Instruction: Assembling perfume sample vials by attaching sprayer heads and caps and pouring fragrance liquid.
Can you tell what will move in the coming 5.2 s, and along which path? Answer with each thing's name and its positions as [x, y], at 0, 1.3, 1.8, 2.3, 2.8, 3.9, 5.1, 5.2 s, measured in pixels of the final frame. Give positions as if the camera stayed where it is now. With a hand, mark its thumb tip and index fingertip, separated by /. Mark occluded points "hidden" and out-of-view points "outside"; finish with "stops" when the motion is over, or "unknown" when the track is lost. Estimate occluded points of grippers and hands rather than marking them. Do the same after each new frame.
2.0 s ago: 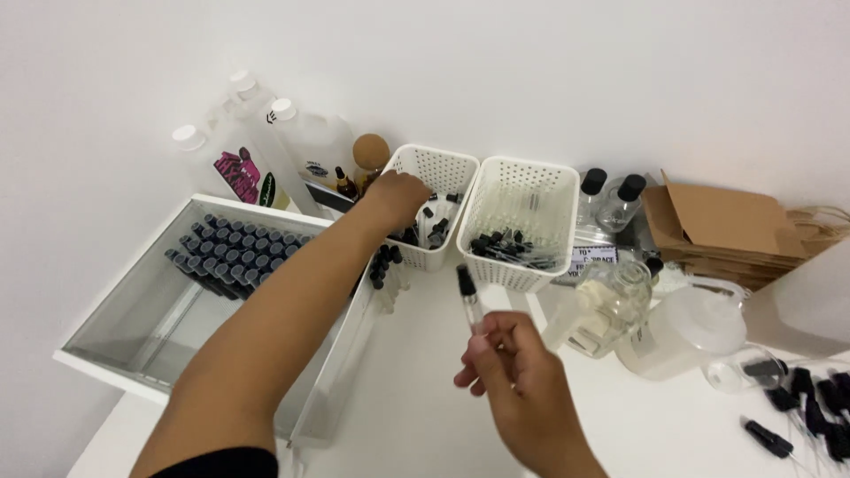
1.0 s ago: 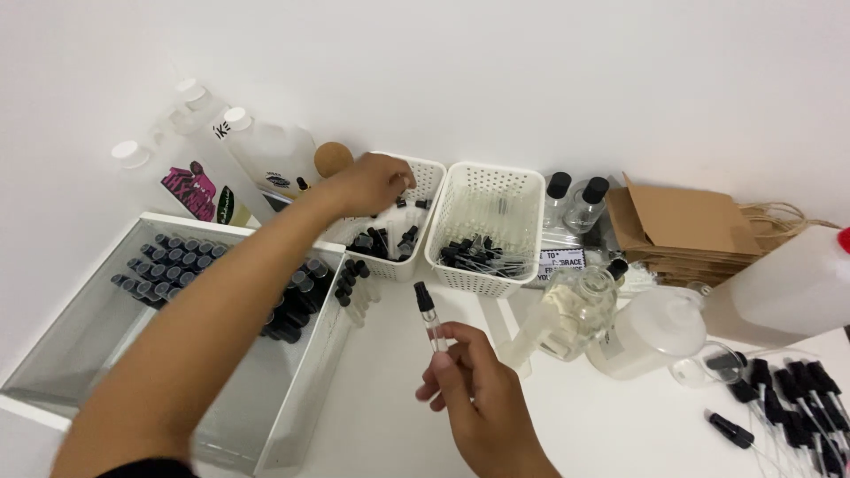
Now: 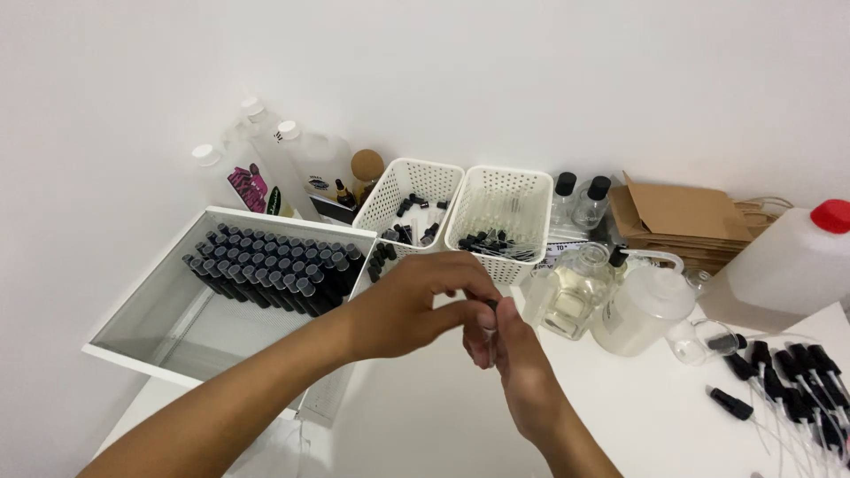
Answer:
small glass vial with black sprayer: [491, 319] [423, 287] [411, 284] [398, 276] stops
small clear plastic cap: hidden [425, 276] [412, 269] [397, 263] stops
plastic graduated cylinder: [538, 299] [538, 299] [538, 299] [538, 299] [538, 299] [538, 299] [492, 299] [490, 301]
open clear glass fragrance bottle: [575, 292] [575, 292] [575, 292] [575, 292] [575, 292] [575, 292] [562, 327] [565, 335]
left hand: [495, 311]/[496, 314] [421, 323]/[427, 320] [416, 319]/[422, 316] [415, 319]/[420, 316] [416, 319]/[423, 317] [471, 358]/[473, 336] [483, 344]/[482, 321] [484, 345]/[482, 322]
right hand: [509, 299]/[484, 347] [420, 295]/[424, 281] [415, 301]/[416, 294] [404, 293]/[407, 286] [405, 294]/[405, 285] [600, 348]/[612, 335] [531, 338]/[591, 310] [525, 358]/[600, 317]

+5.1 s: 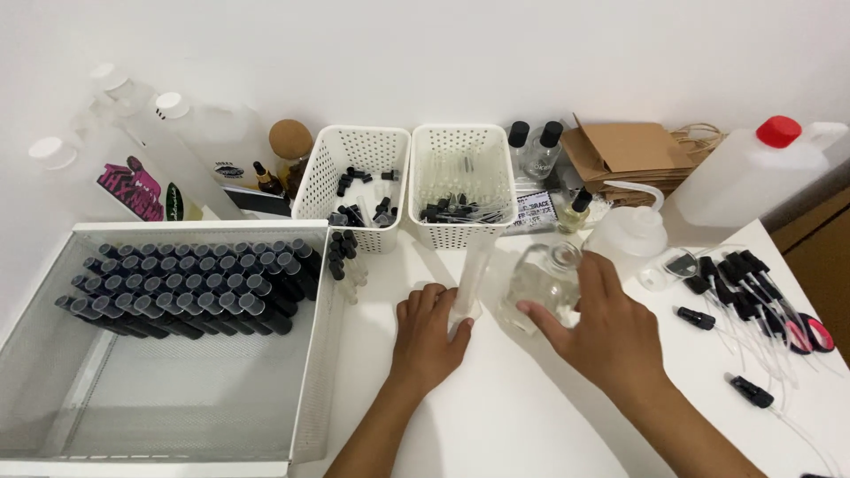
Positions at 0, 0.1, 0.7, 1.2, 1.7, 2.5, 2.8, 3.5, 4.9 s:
open clear glass fragrance bottle: [545, 285] [546, 292] [568, 285] [565, 279] [580, 273] [586, 267] stops
right hand: [525, 306]/[579, 264] [520, 327]/[586, 268] [543, 320]/[591, 250] [552, 320]/[529, 236] [560, 312]/[525, 229] [566, 306]/[521, 225] [567, 308]/[519, 223] [573, 306]/[520, 226] [573, 305]/[520, 224]

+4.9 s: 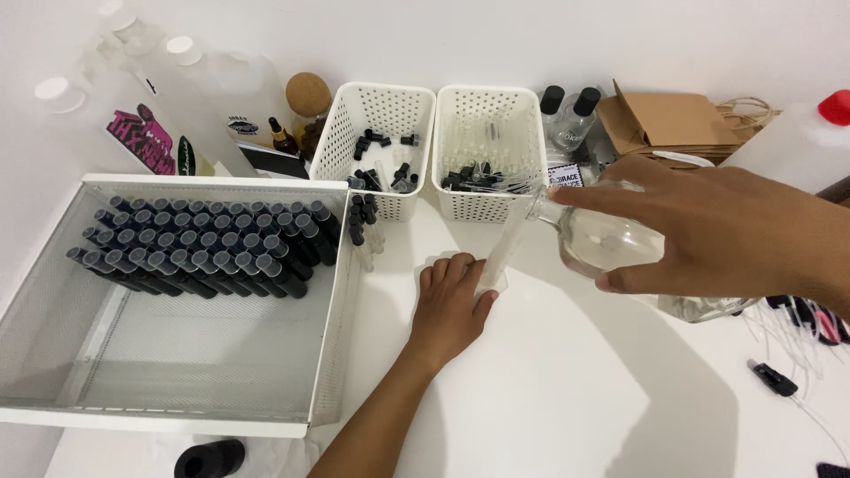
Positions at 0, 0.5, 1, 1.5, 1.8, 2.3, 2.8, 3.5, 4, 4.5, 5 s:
open clear glass fragrance bottle: [628, 243] [627, 245] [571, 258] [569, 245] [570, 236] [569, 226] stops
plastic squeeze wash bottle: [676, 204] [676, 204] [676, 204] [676, 204] [676, 204] [676, 204] [669, 217] [643, 281] [632, 279] stops
right hand: [610, 281]/[557, 193] [609, 283]/[558, 189] [548, 290]/[586, 226] [541, 265]/[601, 197] [555, 257]/[614, 190] [566, 251]/[623, 192] [629, 248]/[711, 208] [621, 333]/[674, 255] [607, 319]/[647, 265] [608, 317]/[665, 253] [611, 319]/[668, 255]

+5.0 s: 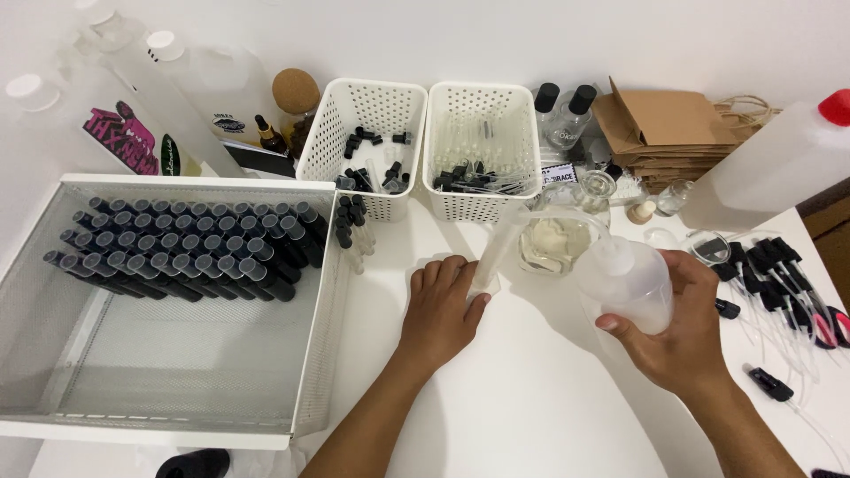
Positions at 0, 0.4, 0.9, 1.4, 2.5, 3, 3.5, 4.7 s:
plastic squeeze wash bottle: [626, 284] [626, 286] [625, 284] [625, 284] [671, 281] [648, 230] [646, 220] [652, 215]
left hand: [483, 298]/[476, 269] [483, 297]/[476, 271] [483, 297]/[476, 269] [484, 297]/[475, 268] [484, 298]/[476, 269] [484, 297]/[476, 269] [488, 297]/[478, 265] [465, 287]/[471, 250]
right hand: [604, 324]/[663, 258] [605, 322]/[659, 259] [603, 323]/[663, 257] [604, 323]/[666, 256] [654, 310]/[730, 255] [628, 251]/[695, 211] [611, 252]/[696, 198] [522, 261]/[525, 227]

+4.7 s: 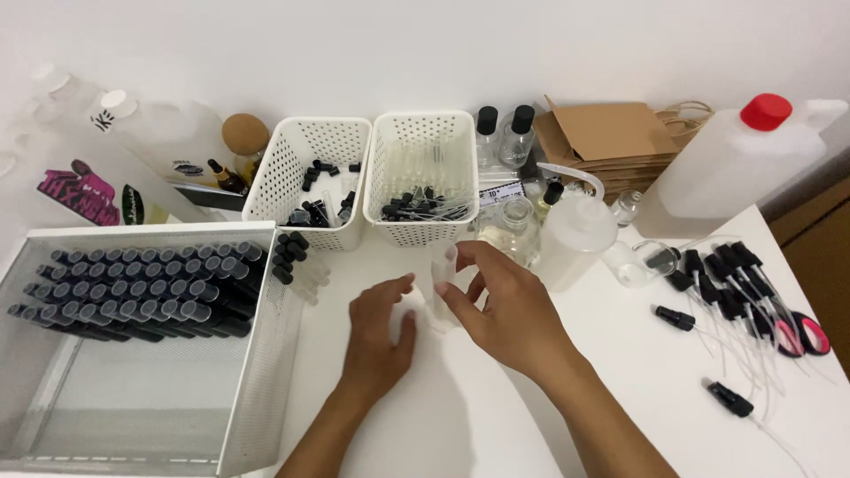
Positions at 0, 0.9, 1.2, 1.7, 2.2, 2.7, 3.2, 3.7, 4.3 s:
plastic graduated cylinder: [444, 281] [442, 291] [442, 291] [454, 283] [472, 277] [505, 255] [534, 268] [537, 271] [557, 270]
small open clear glass vial: hidden hidden hidden [348, 191] [370, 255] [401, 261] [422, 272] [423, 277] [435, 285]
left hand: [408, 315]/[410, 278] [401, 184]/[408, 163] [396, 160]/[398, 157] [336, 167]/[333, 181] [359, 247]/[381, 246] [410, 266]/[411, 240] [429, 281]/[435, 263] [428, 285]/[439, 267] [441, 293]/[453, 277]
right hand: [446, 290]/[451, 255] [457, 297]/[452, 264] [455, 300]/[450, 266] [455, 287]/[459, 253] [478, 269]/[467, 231] [497, 271]/[497, 217] [502, 282]/[494, 244] [500, 288]/[486, 253] [511, 285]/[495, 251]

